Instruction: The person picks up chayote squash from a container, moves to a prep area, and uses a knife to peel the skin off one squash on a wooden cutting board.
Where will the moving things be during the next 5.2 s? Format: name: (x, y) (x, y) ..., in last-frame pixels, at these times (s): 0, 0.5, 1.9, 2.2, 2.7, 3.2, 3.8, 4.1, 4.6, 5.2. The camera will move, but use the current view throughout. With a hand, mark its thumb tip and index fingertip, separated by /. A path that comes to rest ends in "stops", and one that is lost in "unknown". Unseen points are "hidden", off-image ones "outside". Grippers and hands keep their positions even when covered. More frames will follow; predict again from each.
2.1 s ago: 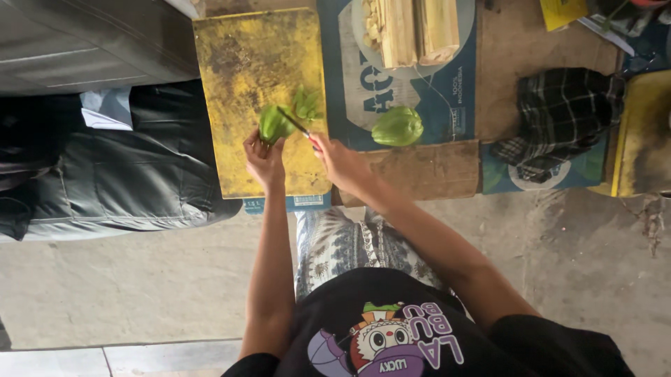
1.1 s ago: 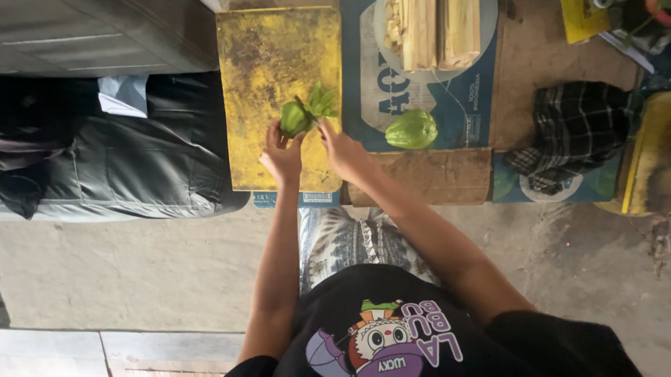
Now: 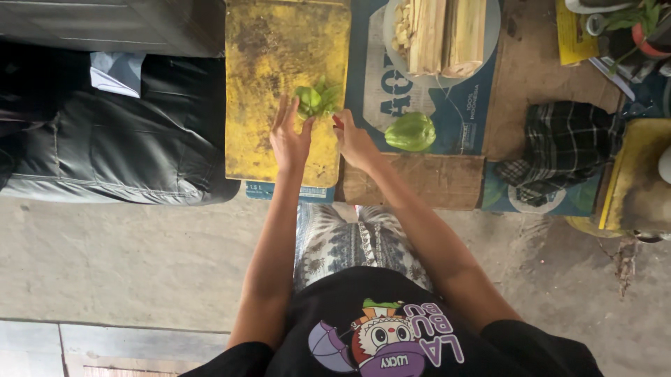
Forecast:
red-handled knife: (334, 119) (332, 131) (323, 131) (318, 122) (322, 123) (320, 116) (327, 119) (326, 113) (330, 118) (340, 137)
right hand: (336, 129)/(340, 117) (335, 148)/(337, 133) (328, 152)/(328, 136) (324, 145)/(324, 124) (327, 146)/(327, 129) (325, 136)/(325, 123) (333, 143)/(334, 124) (329, 131)/(331, 115) (334, 135)/(338, 122) (343, 150)/(346, 140)

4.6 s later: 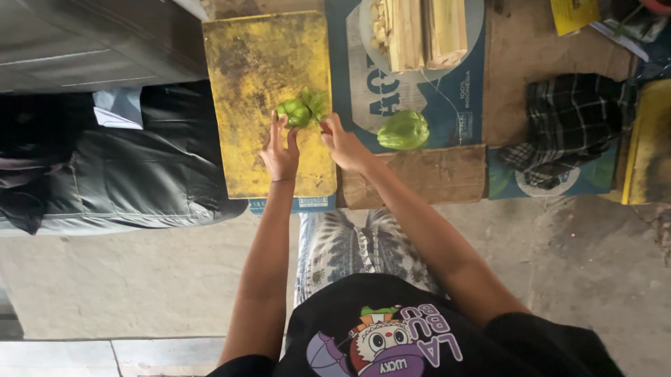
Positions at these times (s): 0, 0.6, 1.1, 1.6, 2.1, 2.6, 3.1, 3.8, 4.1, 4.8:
red-handled knife: (321, 121) (333, 139) (317, 134) (307, 123) (314, 121) (319, 125) (332, 120) (316, 117) (320, 123) (318, 125)
right hand: (326, 137)/(329, 124) (338, 152)/(340, 141) (324, 152)/(324, 136) (315, 144)/(313, 124) (320, 140)/(320, 126) (323, 141)/(323, 127) (332, 130)/(334, 116) (319, 138)/(320, 119) (325, 142)/(326, 122) (323, 144)/(325, 127)

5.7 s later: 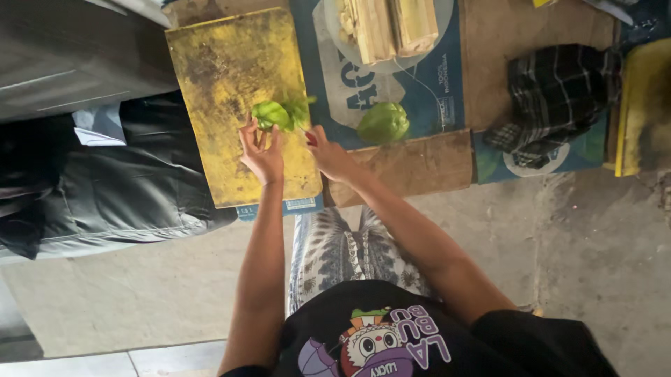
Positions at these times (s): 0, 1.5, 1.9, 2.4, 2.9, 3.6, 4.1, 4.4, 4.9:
red-handled knife: (306, 133) (287, 121) (292, 121) (304, 126) (298, 112) (308, 114) (314, 121) (322, 126) (324, 136)
green chayote squash: (269, 115) (276, 115) (280, 113) (282, 112) (287, 114) (291, 114) stops
left hand: (275, 128)/(260, 124) (275, 126)/(275, 122) (274, 125)/(277, 124) (280, 123)/(282, 126) (281, 124)/(280, 110) (284, 127)/(283, 112) (285, 123)/(283, 111) (286, 127)/(285, 113) (287, 129)/(282, 117)
right hand: (310, 149)/(311, 137) (297, 142)/(298, 129) (300, 141)/(301, 128) (312, 145)/(314, 129) (306, 131)/(308, 117) (315, 129)/(316, 115) (316, 127)/(319, 116) (325, 134)/(328, 125) (326, 141)/(328, 132)

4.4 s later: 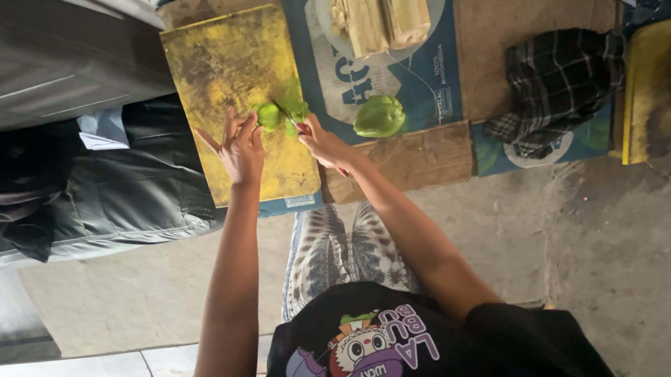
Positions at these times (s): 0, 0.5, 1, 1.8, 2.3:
red-handled knife: (297, 127) (301, 137) (298, 124) (298, 121) (285, 119)
green chayote squash: (269, 116) (270, 119) (265, 120) (252, 120) (252, 120)
left hand: (260, 130)/(257, 116) (262, 132)/(256, 120) (265, 130)/(250, 123) (253, 154)/(232, 138) (307, 174)/(285, 165)
right hand: (301, 135)/(305, 125) (303, 142)/(305, 133) (308, 147)/(309, 123) (309, 152)/(300, 124) (306, 163)/(295, 146)

